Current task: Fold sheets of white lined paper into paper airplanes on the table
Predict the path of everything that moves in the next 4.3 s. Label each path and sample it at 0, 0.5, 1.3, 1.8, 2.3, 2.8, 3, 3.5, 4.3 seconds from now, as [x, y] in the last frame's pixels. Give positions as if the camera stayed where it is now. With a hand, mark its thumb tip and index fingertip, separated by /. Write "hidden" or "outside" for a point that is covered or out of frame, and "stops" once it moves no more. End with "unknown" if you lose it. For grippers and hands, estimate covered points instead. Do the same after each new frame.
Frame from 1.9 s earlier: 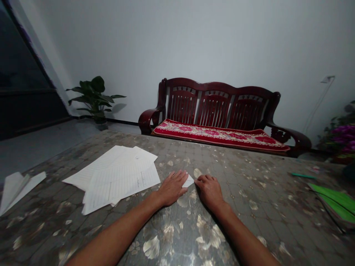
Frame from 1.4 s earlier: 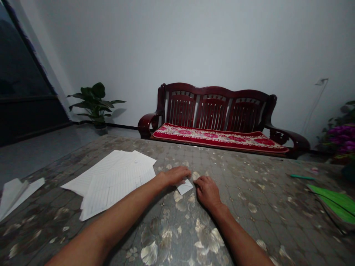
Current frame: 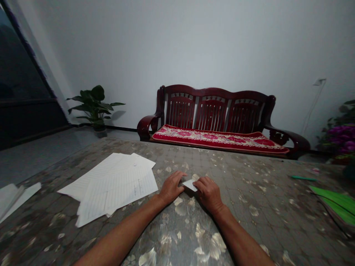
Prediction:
left hand: [184, 185]/[188, 179] [188, 189]/[189, 190] [184, 183]/[182, 187] [183, 184]/[181, 186] [183, 184]/[182, 184] [186, 188]/[196, 183] [186, 190]/[195, 183] [189, 187]/[191, 177] [185, 196]/[190, 182]
right hand: [196, 185]/[194, 186] [196, 189]/[195, 190] [198, 184]/[199, 186] [199, 184]/[199, 186] [200, 185]/[197, 184] [203, 183]/[199, 181] [203, 183]/[200, 182] [192, 193]/[189, 183] [197, 192]/[197, 182]

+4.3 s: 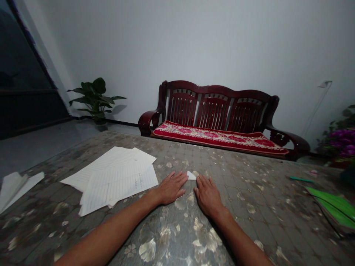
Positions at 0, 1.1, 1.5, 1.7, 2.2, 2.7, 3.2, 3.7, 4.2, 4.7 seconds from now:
small folded white paper boat: [191, 176] [190, 174] [189, 175] [190, 180] [189, 183] [190, 183] [189, 181] [188, 181] [190, 184] [189, 194]
left hand: [184, 191]/[189, 178] [181, 184]/[184, 168] [181, 171]/[185, 169] [183, 176]/[186, 176] [185, 181]/[187, 184] [184, 182]/[184, 185] [181, 179]/[181, 183] [181, 178]/[180, 182] [186, 178]/[189, 178] [187, 187]/[195, 183]
right hand: [195, 188]/[196, 178] [200, 178]/[197, 172] [198, 179]/[194, 178] [196, 180]/[194, 180] [196, 183]/[192, 183] [197, 182]/[193, 183] [202, 178]/[199, 181] [196, 179]/[197, 180] [199, 177]/[199, 179] [190, 180]/[192, 181]

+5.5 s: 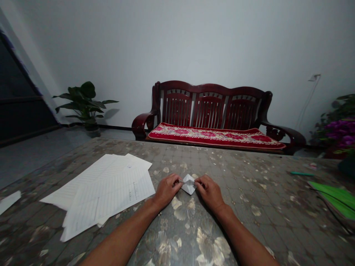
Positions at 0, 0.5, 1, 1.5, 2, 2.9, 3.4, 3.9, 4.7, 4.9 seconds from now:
small folded white paper boat: [189, 185] [189, 185] [189, 185] [191, 177] [192, 174] [188, 180] [188, 179] [191, 180] [190, 183] [191, 184]
left hand: [181, 183]/[181, 185] [183, 182]/[184, 186] [183, 182]/[182, 186] [179, 179]/[179, 180] [177, 177]/[176, 178] [177, 180]/[178, 178] [176, 180]/[177, 173] [177, 180]/[178, 177] [179, 177]/[179, 176] [176, 179]/[178, 176]
right hand: [197, 183]/[195, 185] [196, 182]/[193, 185] [199, 181]/[197, 184] [206, 172]/[206, 175] [207, 172]/[208, 175] [204, 184]/[203, 176] [203, 184]/[203, 174] [202, 183]/[202, 174] [203, 177]/[202, 178] [205, 179]/[204, 180]

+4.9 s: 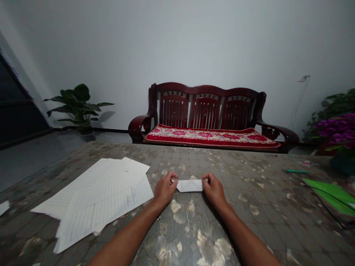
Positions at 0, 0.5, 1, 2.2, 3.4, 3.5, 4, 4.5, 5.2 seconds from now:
small folded white paper boat: [190, 185] [191, 189] [195, 188] [192, 186] [197, 186] [198, 189] [196, 187] [197, 186] [192, 189]
left hand: [175, 181]/[177, 179] [181, 193]/[195, 187] [194, 203]/[195, 187] [183, 207]/[188, 191] [186, 190]/[191, 190] [187, 190]/[190, 191] [191, 191]/[194, 185] [189, 189]/[190, 190] [177, 185]/[183, 174]
right hand: [204, 181]/[203, 181] [203, 185]/[200, 181] [207, 180]/[204, 174] [195, 192]/[195, 179] [218, 174]/[210, 173] [217, 174]/[209, 173] [201, 186]/[196, 183] [204, 184]/[201, 187] [204, 178]/[199, 186]

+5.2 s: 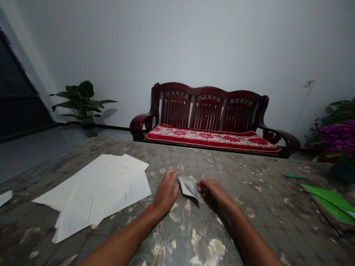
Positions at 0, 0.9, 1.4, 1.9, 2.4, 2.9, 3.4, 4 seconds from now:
small folded white paper boat: [190, 188] [186, 195] [186, 188] [182, 181] [183, 181] [184, 184] [186, 183] [189, 187]
left hand: [175, 184]/[181, 173] [184, 186]/[183, 168] [189, 173]/[194, 159] [190, 207]/[194, 188] [184, 200]/[190, 184] [178, 202]/[181, 186] [176, 190]/[176, 171] [178, 194]/[183, 189]
right hand: [202, 178]/[197, 186] [199, 183]/[196, 174] [202, 186]/[194, 176] [198, 183]/[195, 177] [181, 194]/[181, 180] [190, 195]/[190, 181] [202, 186]/[202, 172] [204, 193]/[197, 182]

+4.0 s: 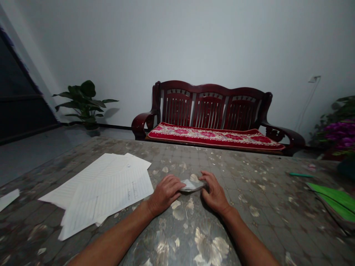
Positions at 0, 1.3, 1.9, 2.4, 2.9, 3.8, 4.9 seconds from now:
small folded white paper boat: [191, 185] [187, 184] [182, 168] [183, 177] [180, 176] [184, 178] [184, 186]
left hand: [181, 192]/[185, 187] [180, 189]/[185, 190] [177, 173]/[176, 176] [186, 180]/[188, 179] [185, 182]/[187, 179] [185, 191]/[190, 188] [183, 196]/[190, 193]
right hand: [206, 191]/[199, 180] [201, 193]/[191, 187] [199, 180]/[200, 167] [187, 184]/[187, 169] [189, 183]/[187, 172] [190, 180]/[187, 173] [194, 185]/[192, 167]

